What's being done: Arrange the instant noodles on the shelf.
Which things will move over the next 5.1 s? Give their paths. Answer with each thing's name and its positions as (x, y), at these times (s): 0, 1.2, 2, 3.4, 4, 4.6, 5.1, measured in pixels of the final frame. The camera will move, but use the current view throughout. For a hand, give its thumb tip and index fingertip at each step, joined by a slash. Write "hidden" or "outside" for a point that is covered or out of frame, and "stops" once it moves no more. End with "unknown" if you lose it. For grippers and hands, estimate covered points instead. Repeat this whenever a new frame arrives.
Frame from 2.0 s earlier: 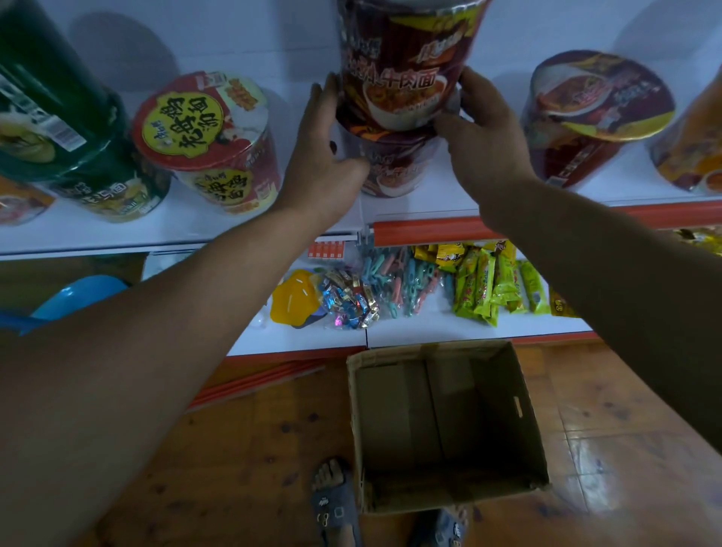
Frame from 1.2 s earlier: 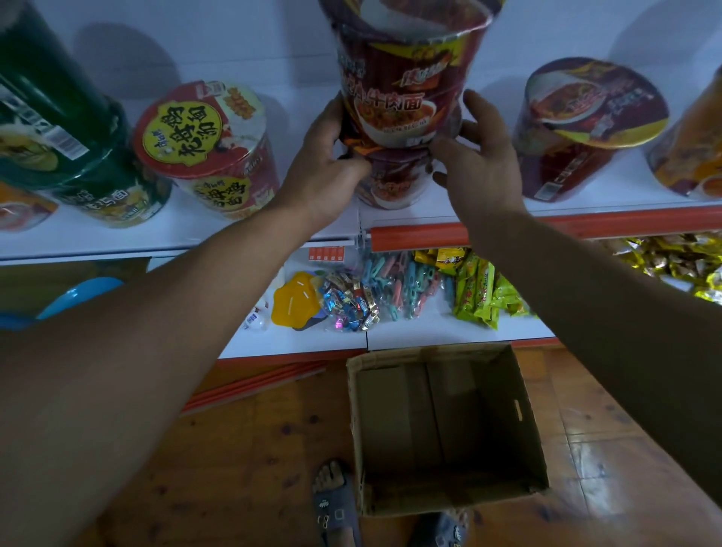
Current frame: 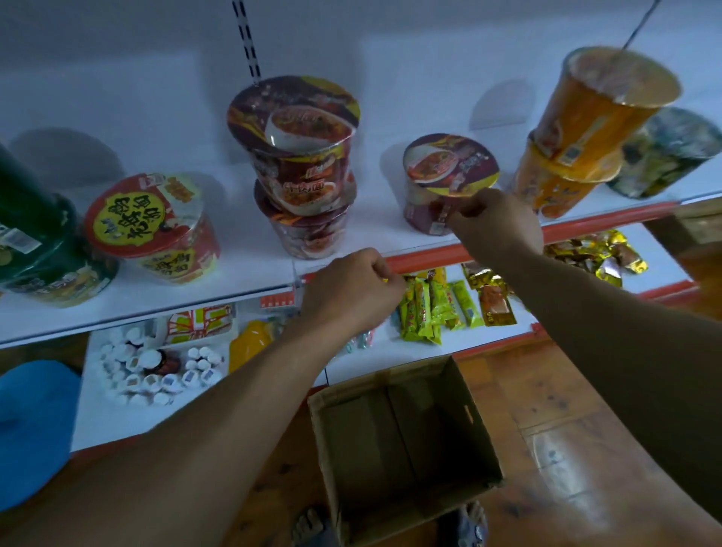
maroon instant noodle cup: (446, 183) (444, 181) (431, 181) (427, 181) (418, 184) (414, 181) (408, 182)
left hand: (399, 274)/(392, 281) (412, 180)/(414, 171) (414, 179)/(401, 189) (411, 181)/(401, 188) (425, 190)/(394, 189) (421, 195)/(418, 203) (526, 257)/(519, 262)
right hand: (454, 212)/(457, 215) (480, 179)/(467, 185) (457, 157)/(458, 154) (461, 170)/(458, 169) (451, 169)/(448, 173) (456, 160)/(450, 177) (547, 212)/(540, 214)

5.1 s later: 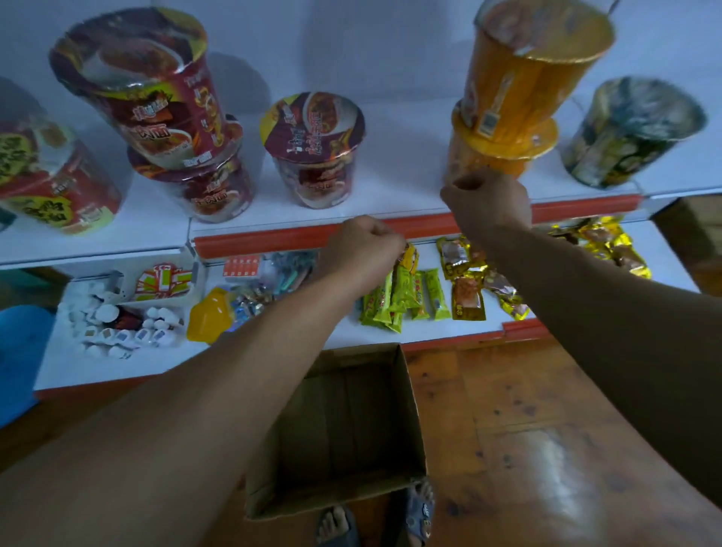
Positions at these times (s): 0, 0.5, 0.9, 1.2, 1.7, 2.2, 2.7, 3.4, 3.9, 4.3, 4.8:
orange instant noodle cup: (525, 70) (525, 70) (490, 89) (466, 93) (466, 89) (465, 90) (463, 88) (452, 92) (452, 74) stops
orange instant noodle cup: (494, 156) (494, 156) (479, 157) (460, 164) (461, 166) (461, 166) (452, 164) (439, 168) (433, 163) stops
green instant noodle cup: (630, 130) (630, 130) (630, 130) (630, 130) (630, 130) (630, 130) (630, 130) (630, 130) (630, 130) (630, 130) (644, 123)
left hand: (406, 238)/(404, 244) (509, 181)/(489, 146) (464, 122)/(469, 118) (435, 140)/(446, 122) (446, 129)/(428, 91) (429, 138)/(395, 93) (439, 135)/(415, 125) (428, 147)/(399, 108) (430, 149)/(412, 139) (566, 207)/(561, 212) (640, 125)/(594, 136)
right hand: (449, 189)/(449, 192) (548, 177)/(555, 146) (517, 156)/(512, 132) (501, 172)/(490, 144) (503, 124)/(490, 93) (507, 123)/(498, 86) (499, 138)/(484, 129) (479, 133)/(471, 102) (499, 130)/(499, 122) (633, 114)/(626, 101) (693, 116)/(677, 126)

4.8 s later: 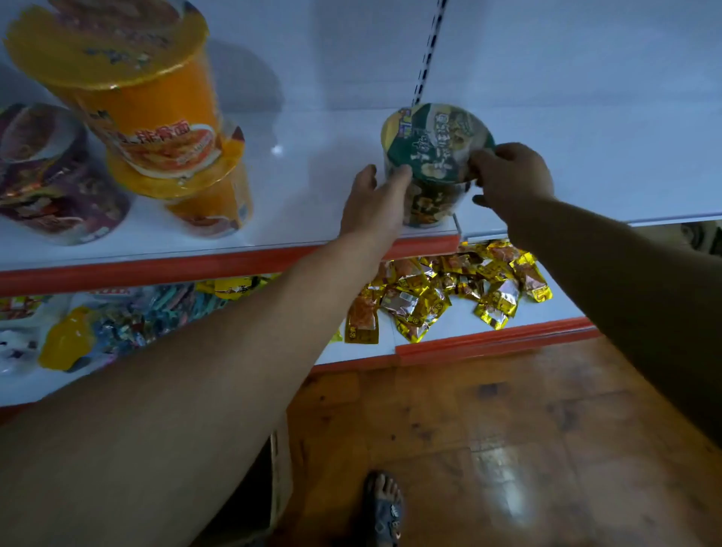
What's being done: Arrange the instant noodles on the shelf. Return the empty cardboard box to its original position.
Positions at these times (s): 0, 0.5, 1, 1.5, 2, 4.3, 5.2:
green instant noodle cup: (434, 160) (350, 154) (334, 164) (324, 162) (320, 168) stops
empty open cardboard box: (250, 491) (250, 491) (250, 491) (250, 491) (250, 491) (173, 482) outside
left hand: (409, 165)/(388, 171) (310, 149)/(315, 148) (297, 159)/(293, 164) (288, 139)/(302, 155) (230, 255)/(244, 265) (100, 501)/(98, 465) outside
right hand: (474, 156)/(469, 165) (375, 154)/(388, 145) (363, 154)/(367, 151) (350, 153)/(357, 151) (346, 220)/(351, 234) (288, 474)/(294, 441) outside

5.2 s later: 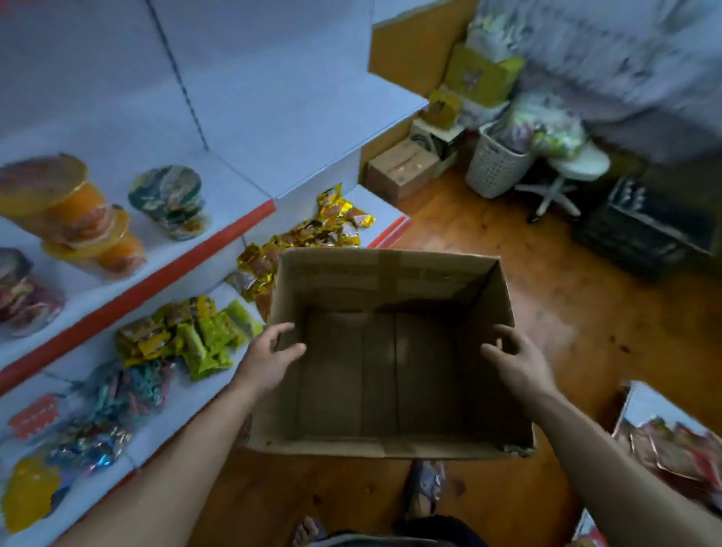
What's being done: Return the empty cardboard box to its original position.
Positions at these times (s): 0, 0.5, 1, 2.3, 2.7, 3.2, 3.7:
empty open cardboard box: (390, 355) (574, 286) (587, 189) (518, 58) (477, 54) (437, 92) (429, 96)
left hand: (303, 349)/(296, 328) (478, 250)/(467, 241) (510, 172)/(503, 170) (474, 71)/(468, 74) (442, 76)/(436, 80) (414, 116)/(411, 116) (405, 123)/(400, 124)
right hand: (482, 345)/(493, 326) (649, 297)/(650, 289) (652, 195)/(653, 194) (537, 57)/(533, 59) (492, 56)/(489, 58) (449, 93)/(445, 94) (441, 98)/(437, 96)

